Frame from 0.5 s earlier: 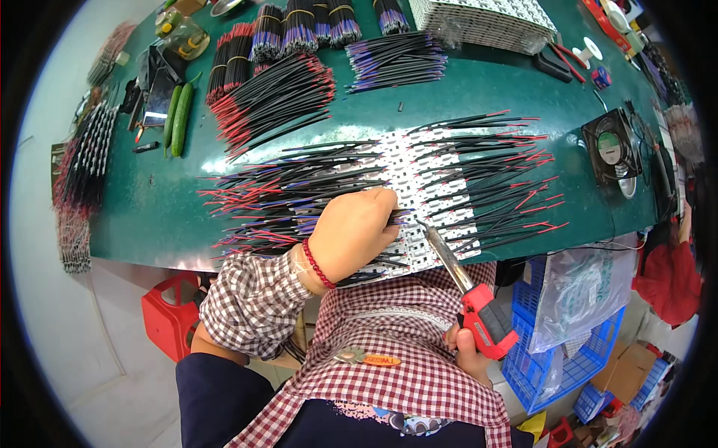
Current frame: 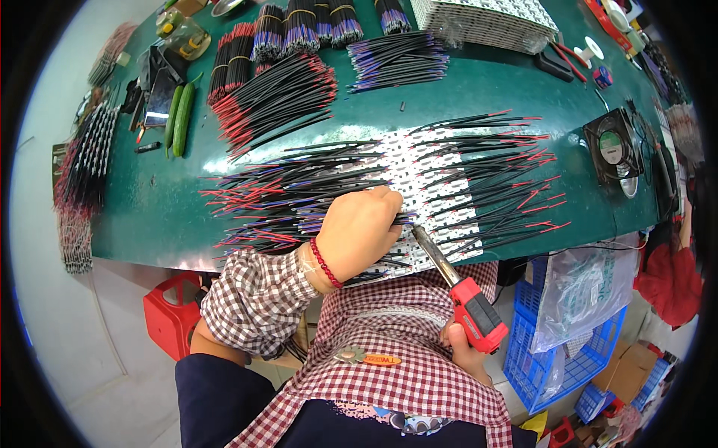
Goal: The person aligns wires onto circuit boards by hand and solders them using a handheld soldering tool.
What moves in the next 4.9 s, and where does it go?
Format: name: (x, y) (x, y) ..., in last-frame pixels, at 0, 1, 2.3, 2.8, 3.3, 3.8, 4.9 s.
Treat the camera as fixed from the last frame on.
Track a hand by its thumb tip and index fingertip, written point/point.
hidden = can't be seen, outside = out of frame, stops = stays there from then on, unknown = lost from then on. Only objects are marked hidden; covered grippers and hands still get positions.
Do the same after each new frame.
red and black soldering gun: (466, 295) (466, 294) (467, 296) (479, 300) (489, 309) (472, 303) (477, 306)
left hand: (395, 226)/(388, 214) (394, 228)/(387, 216) (397, 235)/(391, 222) (398, 236)/(392, 221) (393, 229)/(410, 214) (397, 236)/(391, 225) (398, 234)/(391, 226)
right hand: (444, 330)/(445, 331) (447, 330)/(446, 329) (448, 331)/(447, 330) (457, 331)/(452, 333) (467, 340)/(471, 315) (451, 338)/(449, 340) (458, 339)/(458, 331)

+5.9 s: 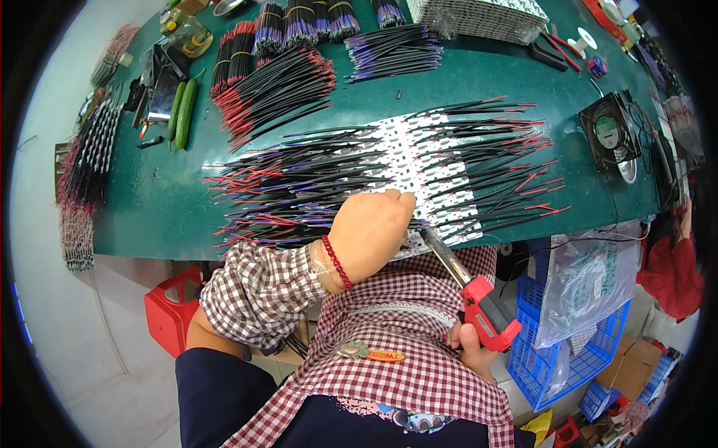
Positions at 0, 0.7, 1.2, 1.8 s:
red and black soldering gun: (478, 292) (494, 301) (495, 306) (476, 301)
small bunch of black wires with purple tips: (412, 224) (396, 217) (402, 226) (407, 226)
left hand: (399, 231)/(396, 215) (394, 223)/(398, 210) (395, 231)/(391, 219) (397, 234)/(388, 228)
right hand: (458, 328)/(454, 331) (473, 333)/(473, 317) (476, 340)/(480, 316) (456, 338)/(456, 330)

